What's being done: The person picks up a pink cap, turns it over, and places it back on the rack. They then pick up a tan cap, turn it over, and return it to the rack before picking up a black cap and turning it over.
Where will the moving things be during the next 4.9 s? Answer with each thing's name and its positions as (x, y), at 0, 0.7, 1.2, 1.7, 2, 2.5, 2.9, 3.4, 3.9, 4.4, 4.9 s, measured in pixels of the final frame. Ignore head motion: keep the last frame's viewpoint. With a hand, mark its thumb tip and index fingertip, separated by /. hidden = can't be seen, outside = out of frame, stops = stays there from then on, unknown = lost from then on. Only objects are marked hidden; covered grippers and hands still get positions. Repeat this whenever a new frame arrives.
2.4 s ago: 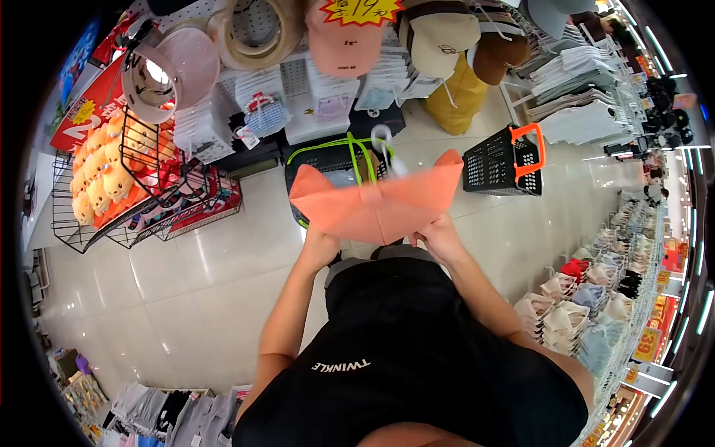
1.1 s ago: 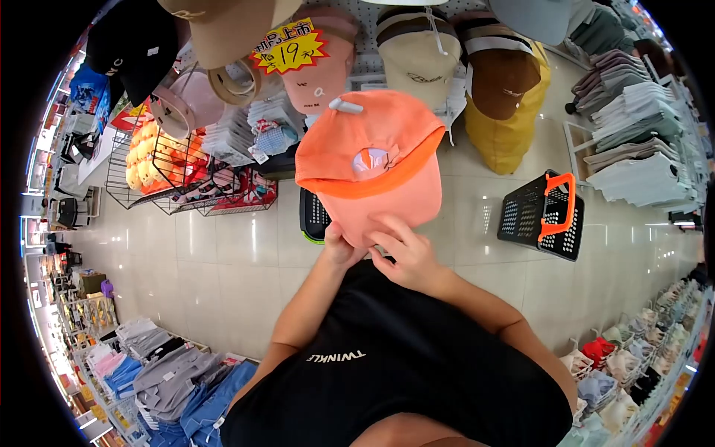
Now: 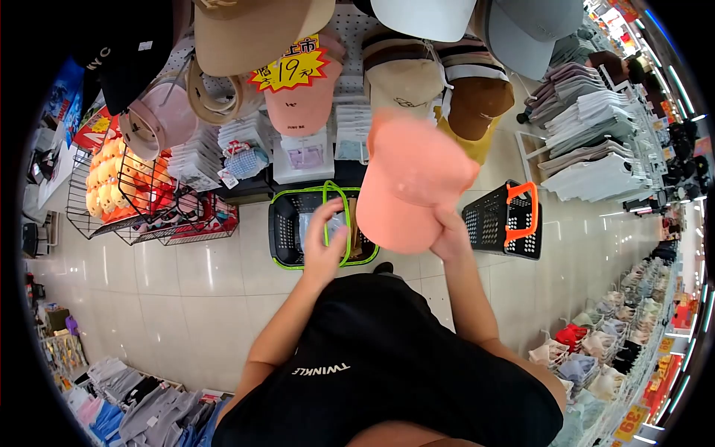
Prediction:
salmon pink baseball cap: (411, 181) (398, 200) (441, 187) (528, 209) (419, 205) (390, 182) (355, 194) (353, 190) (359, 191) (331, 178) (367, 177)
left hand: (350, 228)/(340, 203) (289, 198)/(322, 184) (286, 196)/(312, 183) (283, 204)/(305, 194) (284, 203)/(307, 194) (302, 207)/(341, 199) (332, 213)/(331, 195) (330, 230)/(341, 220) (334, 228)/(343, 222) (319, 206)/(316, 194) (385, 233)/(387, 218)
right hand: (438, 203)/(424, 183) (435, 215)/(423, 198) (451, 195)/(439, 185) (474, 200)/(465, 203) (435, 202)/(437, 197) (431, 203)/(413, 201) (412, 213)/(404, 211) (429, 196)/(406, 199) (433, 192)/(425, 186) (435, 207)/(424, 201) (381, 230)/(375, 213)

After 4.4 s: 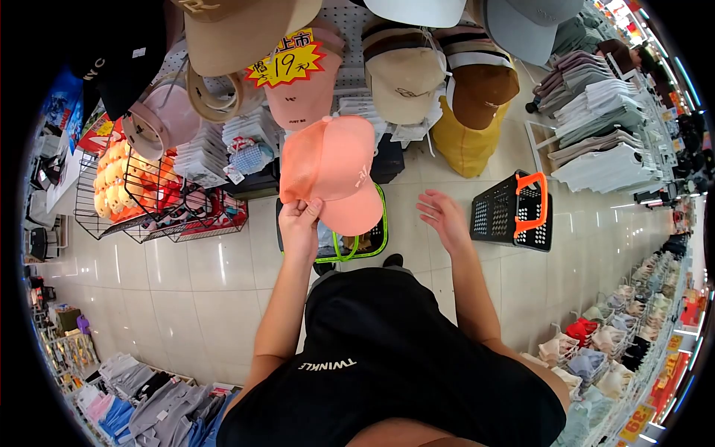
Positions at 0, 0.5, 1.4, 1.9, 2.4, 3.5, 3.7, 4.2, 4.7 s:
salmon pink baseball cap: (331, 171) (366, 169) (382, 141) (388, 139) (354, 148) (387, 152) (403, 166) (403, 188) (403, 203)
left hand: (319, 200)/(316, 188) (385, 226)/(388, 210) (344, 178)/(350, 168) (347, 187)/(348, 177) (339, 194)/(345, 185) (342, 202)/(345, 190) (353, 207)/(354, 198) (352, 214)/(356, 205) (352, 218)/(357, 209)
right hand: (439, 198)/(428, 192) (382, 222)/(377, 205) (460, 148)/(440, 135) (442, 109)/(431, 60) (366, 205)/(369, 95) (432, 121)/(436, 103) (421, 123)/(427, 99) (407, 152)/(401, 128) (402, 150)/(402, 135)

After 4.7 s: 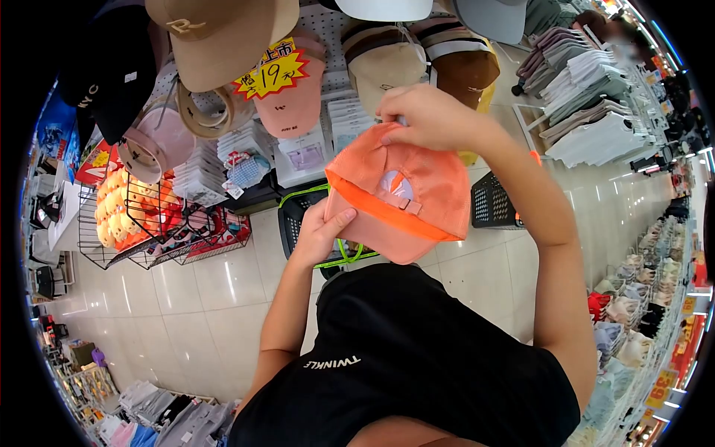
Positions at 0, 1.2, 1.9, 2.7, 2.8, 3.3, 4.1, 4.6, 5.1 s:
salmon pink baseball cap: (399, 190) (375, 174) (377, 214) (378, 191) (378, 200) (383, 207) (380, 204) (382, 211) (386, 214)
left hand: (352, 211)/(356, 203) (349, 183)/(338, 167) (365, 185)/(364, 169) (339, 185)/(341, 174) (339, 188)/(342, 175) (340, 197)/(345, 183) (340, 182)/(337, 172) (339, 187)/(336, 176) (351, 186)/(351, 177)
right hand: (391, 140)/(389, 125) (413, 176)/(413, 168) (412, 196)/(416, 197) (409, 187)/(410, 170) (403, 181)/(410, 161) (404, 173)/(402, 171) (416, 169)/(412, 162) (403, 154)/(395, 153) (413, 140)/(407, 141)

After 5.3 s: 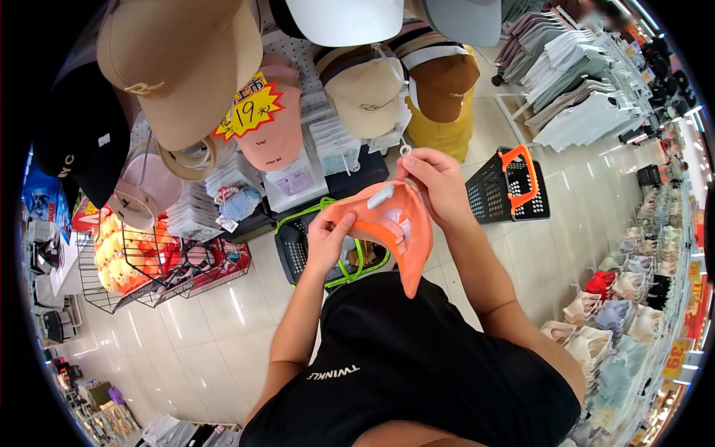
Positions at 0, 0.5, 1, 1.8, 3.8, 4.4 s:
salmon pink baseball cap: (388, 227) (444, 120) (517, 16) outside (529, 8) (529, 8)
left hand: (353, 214)/(353, 204) (349, 202)/(339, 178) (335, 247)/(330, 232) (359, 237)/(357, 222) (348, 333)/(346, 338) (412, 196)/(407, 197)
right hand: (408, 161)/(399, 160) (487, 58)/(473, 57) outside unknown

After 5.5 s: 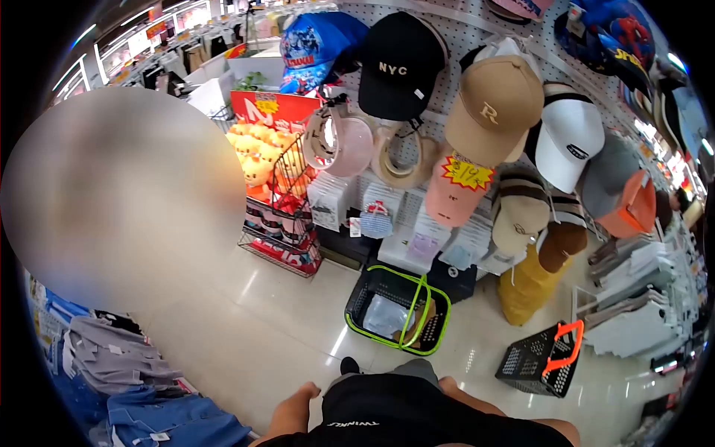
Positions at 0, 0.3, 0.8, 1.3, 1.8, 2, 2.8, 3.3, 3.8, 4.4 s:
left hand: (321, 389)/(317, 392) (336, 348)/(337, 352) (314, 363)/(312, 365) (321, 349)/(321, 349) (324, 364)/(324, 363) (334, 357)/(334, 356) unknown
right hand: (436, 384)/(437, 386) (425, 388)/(427, 389) (415, 388)/(416, 390) (414, 384)/(416, 386) (427, 387)/(427, 389) (423, 399)/(423, 400) unknown

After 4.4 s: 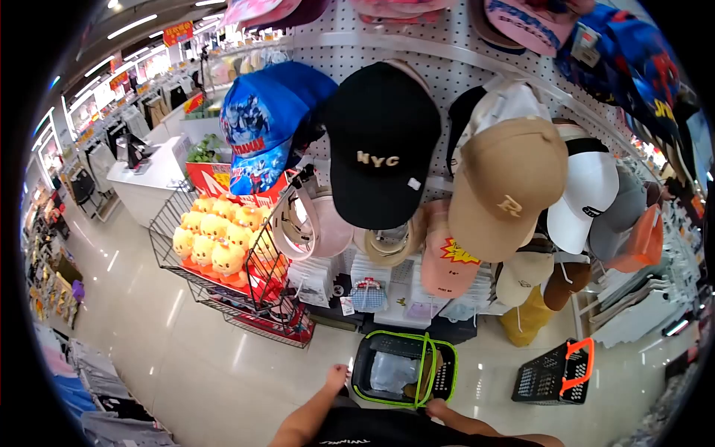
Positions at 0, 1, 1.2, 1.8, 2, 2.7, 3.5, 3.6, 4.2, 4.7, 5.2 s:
tan baseball cap with R logo: (506, 188) (506, 188) (509, 183) (520, 192) (525, 192) (580, 328) (493, 361) (494, 361) (424, 381) (429, 382) (468, 379)
left hand: (344, 367)/(348, 369) (345, 332)/(353, 335) (342, 343)/(349, 346) (349, 358)/(357, 361) (358, 360)/(365, 361) (416, 336)/(422, 326) (467, 366)/(462, 358) (466, 366)/(463, 359) (434, 375)/(443, 376) (438, 380)/(442, 392) (471, 384)/(480, 403)
right hand: (424, 405)/(425, 409) (489, 273)/(478, 262) (495, 267)/(485, 257) (518, 276)/(508, 280) (530, 280)/(522, 286) (532, 349)/(519, 358) (497, 396)/(483, 395) (506, 396)/(495, 389) (503, 388)/(484, 376) (478, 387)/(467, 373) (498, 372)/(484, 361)

